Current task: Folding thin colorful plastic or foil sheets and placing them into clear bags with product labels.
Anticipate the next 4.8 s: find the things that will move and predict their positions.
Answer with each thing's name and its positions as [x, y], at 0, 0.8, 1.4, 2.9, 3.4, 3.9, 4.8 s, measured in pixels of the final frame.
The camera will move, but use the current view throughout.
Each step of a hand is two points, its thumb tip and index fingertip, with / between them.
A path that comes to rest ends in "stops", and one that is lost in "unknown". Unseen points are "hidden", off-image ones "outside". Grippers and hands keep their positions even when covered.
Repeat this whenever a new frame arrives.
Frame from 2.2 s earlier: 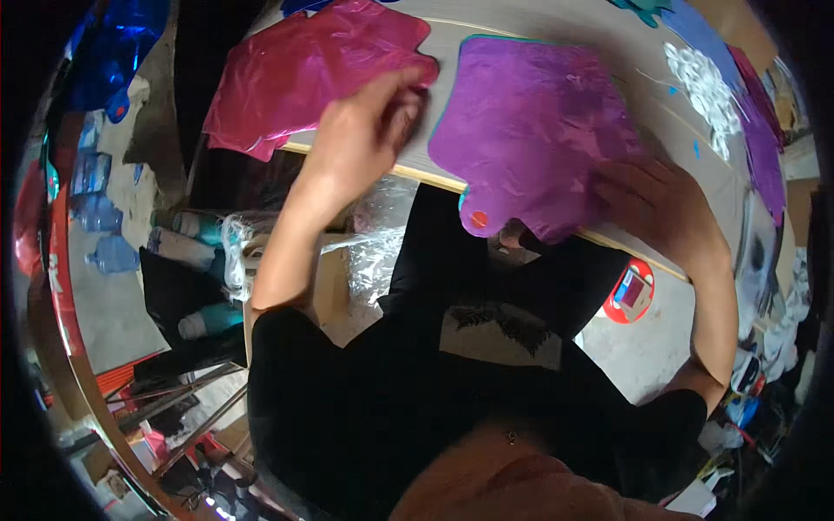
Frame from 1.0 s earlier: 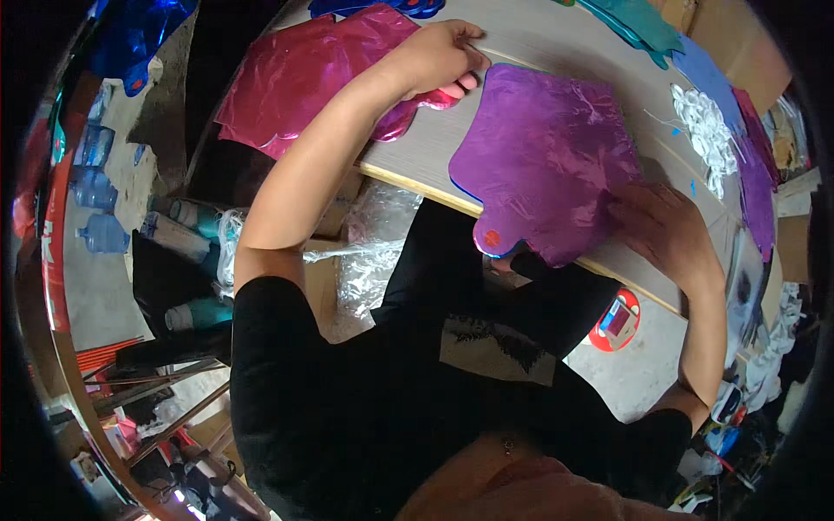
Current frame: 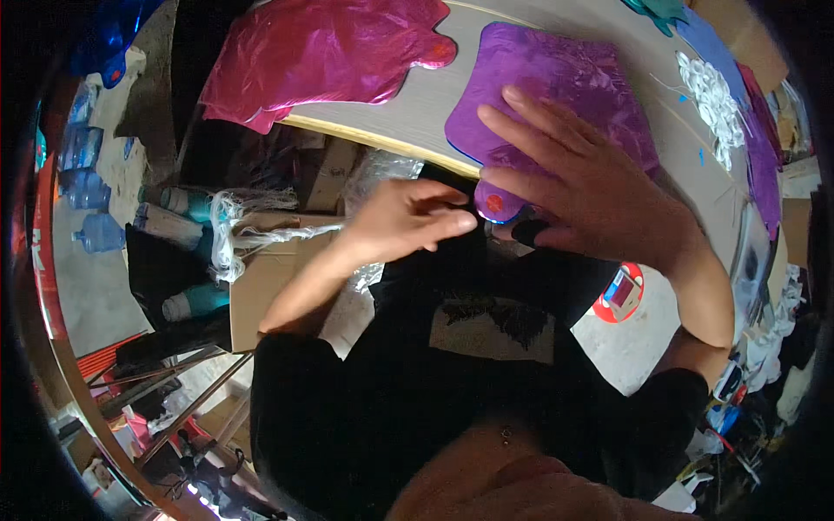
stack of purple and pink foil balloons: [554, 111] [537, 117] [534, 135] [543, 143] [548, 138] [555, 140] [577, 149]
left hand: [464, 211]/[456, 205] [496, 222]/[500, 239] [423, 182]/[443, 185] [495, 187]/[498, 199] [504, 189]/[504, 203] [487, 169]/[463, 170] [505, 95]/[488, 100]
right hand: [550, 232]/[504, 173] [500, 219]/[494, 194] [534, 169]/[497, 115] [525, 71]/[498, 62] [533, 69]/[501, 57] [537, 62]/[523, 57] [538, 66]/[509, 55]

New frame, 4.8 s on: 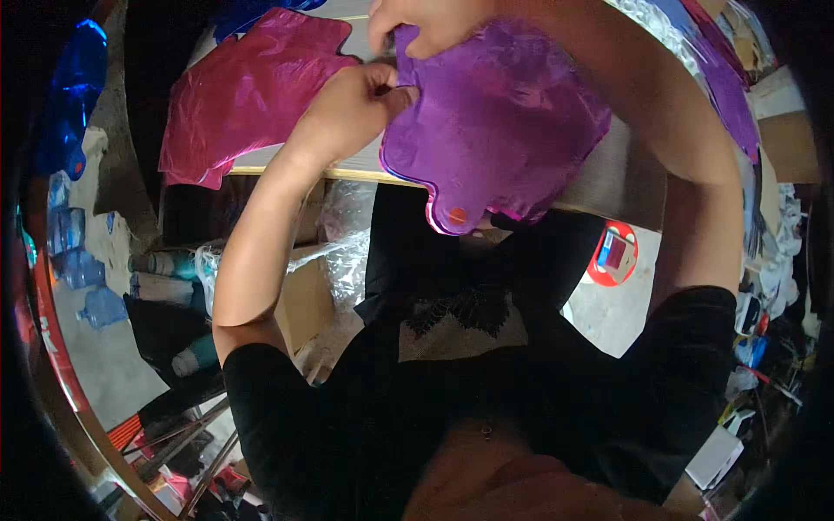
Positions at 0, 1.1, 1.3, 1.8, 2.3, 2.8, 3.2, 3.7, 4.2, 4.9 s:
stack of purple and pink foil balloons: [495, 128] [485, 124] [481, 117] [479, 100] [464, 102] [457, 80] [480, 108] [483, 111] [487, 131] [477, 142]
left hand: [417, 94]/[405, 104] [401, 90]/[389, 84] [399, 89]/[388, 83] [404, 84]/[391, 82] [412, 83]/[395, 85] [398, 89]/[387, 91] [402, 93]/[391, 91] [450, 177]/[445, 152] [453, 199]/[451, 159] [398, 186]/[402, 173]
right hand: [436, 56]/[407, 54] [550, 222]/[522, 205] [528, 240]/[499, 215] [442, 206]/[417, 188] [425, 207]/[429, 191] [431, 197]/[390, 154] [446, 24]/[391, 9] [436, 46]/[423, 39] [521, 113]/[493, 91] [523, 109]/[500, 90]

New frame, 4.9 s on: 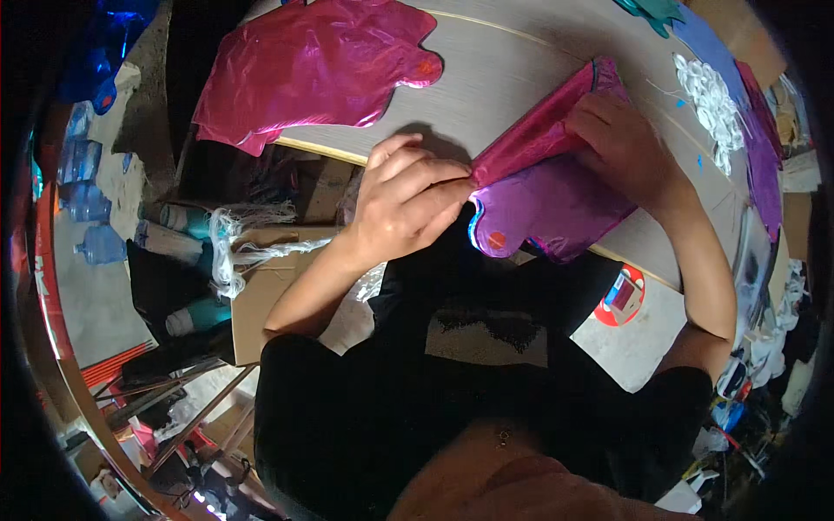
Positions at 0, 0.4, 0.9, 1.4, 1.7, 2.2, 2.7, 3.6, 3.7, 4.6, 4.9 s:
stack of purple and pink foil balloons: [550, 176] [554, 172] [562, 169] [585, 149] [581, 141] [563, 167] [566, 171] [575, 158] [576, 160] [569, 163] [556, 169]
left hand: [457, 197]/[466, 186] [461, 206]/[471, 195] [454, 203]/[483, 191] [455, 205]/[482, 192] [455, 208]/[483, 192] [463, 214]/[481, 193] [485, 183]/[497, 171] [484, 178]/[484, 169] [483, 177]/[484, 169] [497, 169]/[528, 166] [498, 177]/[528, 174]
right hand: [588, 150]/[574, 127] [579, 150]/[571, 135] [586, 164]/[576, 136] [518, 207]/[493, 149] [532, 197]/[505, 139] [557, 148]/[527, 96] [552, 147]/[526, 94] [656, 190]/[638, 143] [662, 203]/[644, 159] [634, 205]/[622, 181] [618, 204]/[599, 189]

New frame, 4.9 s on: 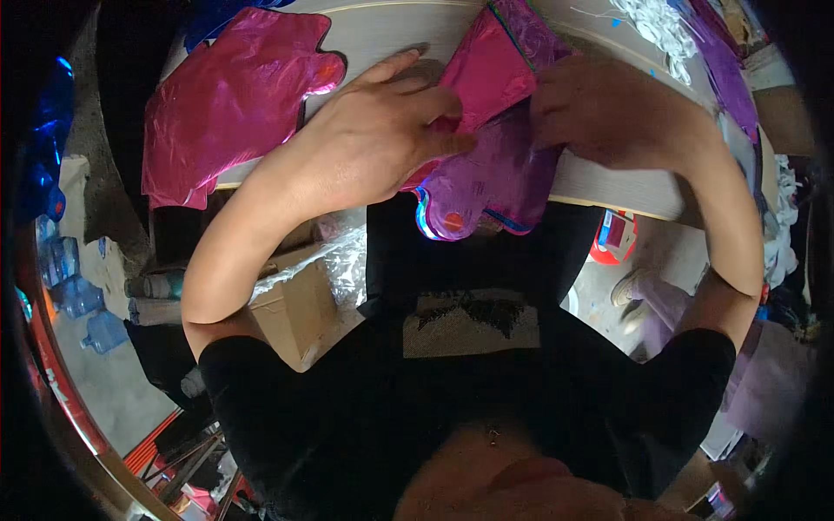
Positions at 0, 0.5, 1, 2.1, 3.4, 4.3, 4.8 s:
stack of purple and pink foil balloons: [495, 128] [491, 125] [492, 115] [495, 102] [497, 113] [499, 102] [497, 104]
left hand: [433, 155]/[465, 142] [437, 154]/[463, 143] [437, 151]/[468, 137] [452, 177]/[493, 141] [465, 111]/[490, 68] stops
right hand: [575, 146]/[549, 136] [567, 79]/[549, 73] [518, 58]/[514, 52] [525, 134]/[521, 63] [512, 131]/[499, 49] [518, 113]/[518, 23] [518, 117]/[517, 25]

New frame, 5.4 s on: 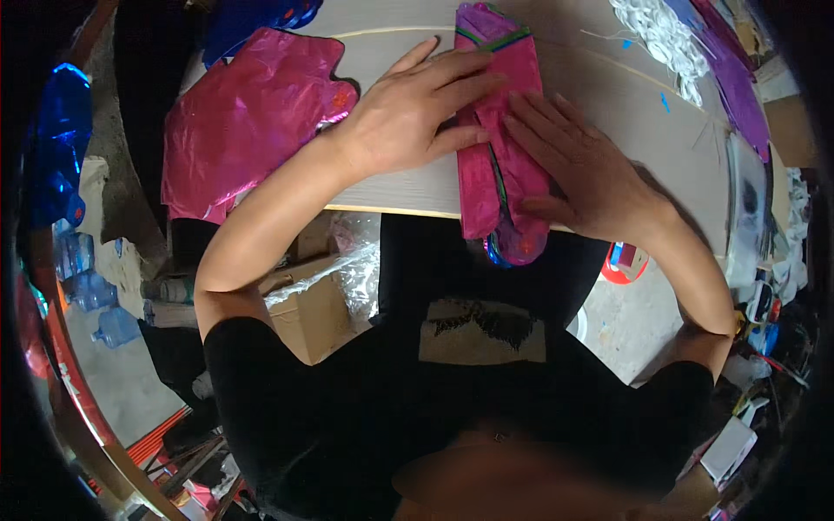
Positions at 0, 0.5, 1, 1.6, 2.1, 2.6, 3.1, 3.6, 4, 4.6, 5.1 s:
stack of purple and pink foil balloons: [502, 133] [500, 137] [502, 135] [509, 152] [510, 169] [522, 96] [506, 86] [506, 83] [498, 80] [506, 82] [506, 86]
left hand: [477, 133]/[493, 84] [468, 149]/[488, 113] [471, 156]/[487, 121] [466, 222]/[481, 164] [466, 217]/[481, 174] [476, 147]/[470, 133] [456, 128]/[448, 110] [479, 130]/[465, 70] [507, 177]/[522, 102] [508, 135]/[502, 57] [478, 62]/[453, 44]
right hand: [529, 209]/[510, 115] [534, 219]/[509, 129] [544, 238]/[515, 175] [555, 237]/[534, 197] [560, 226]/[543, 197] [559, 117]/[554, 130] [541, 143]/[540, 127] [533, 136]/[539, 134] [523, 124]/[521, 130] [531, 105]/[546, 136] [534, 105]/[544, 128]

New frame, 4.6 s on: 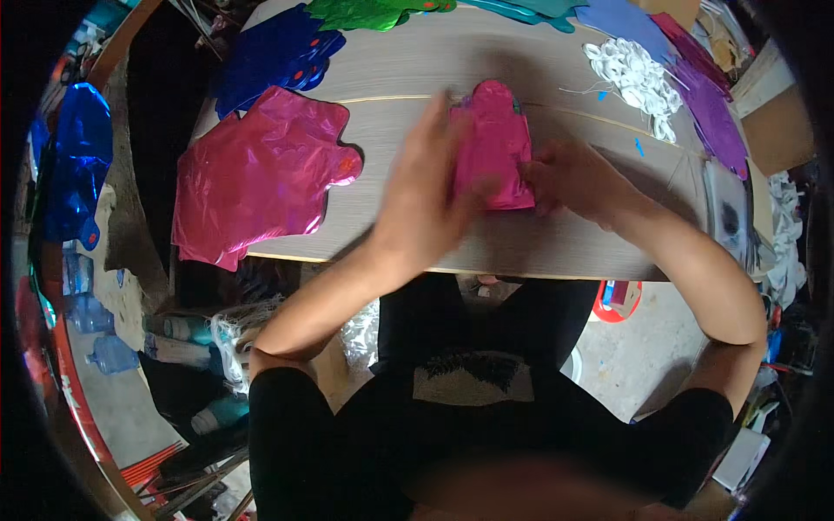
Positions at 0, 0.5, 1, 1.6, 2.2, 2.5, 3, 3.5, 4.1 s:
stack of purple and pink foil balloons: [493, 148] [493, 151] [497, 148] [509, 147] stops
left hand: [495, 198]/[488, 128] [468, 130]/[446, 112] [461, 180]/[445, 163] [492, 215]/[524, 169] [495, 218]/[519, 172] [489, 219]/[516, 177] [487, 222]/[518, 177] [497, 218]/[523, 180] [496, 221]/[523, 167]
right hand: [516, 168]/[529, 194] [519, 168]/[528, 188] [526, 167]/[531, 192] [528, 175]/[527, 190] [548, 193]/[542, 147] [548, 182]/[531, 151] [546, 154]/[543, 131] [543, 158]/[532, 143] [546, 193]/[535, 143]

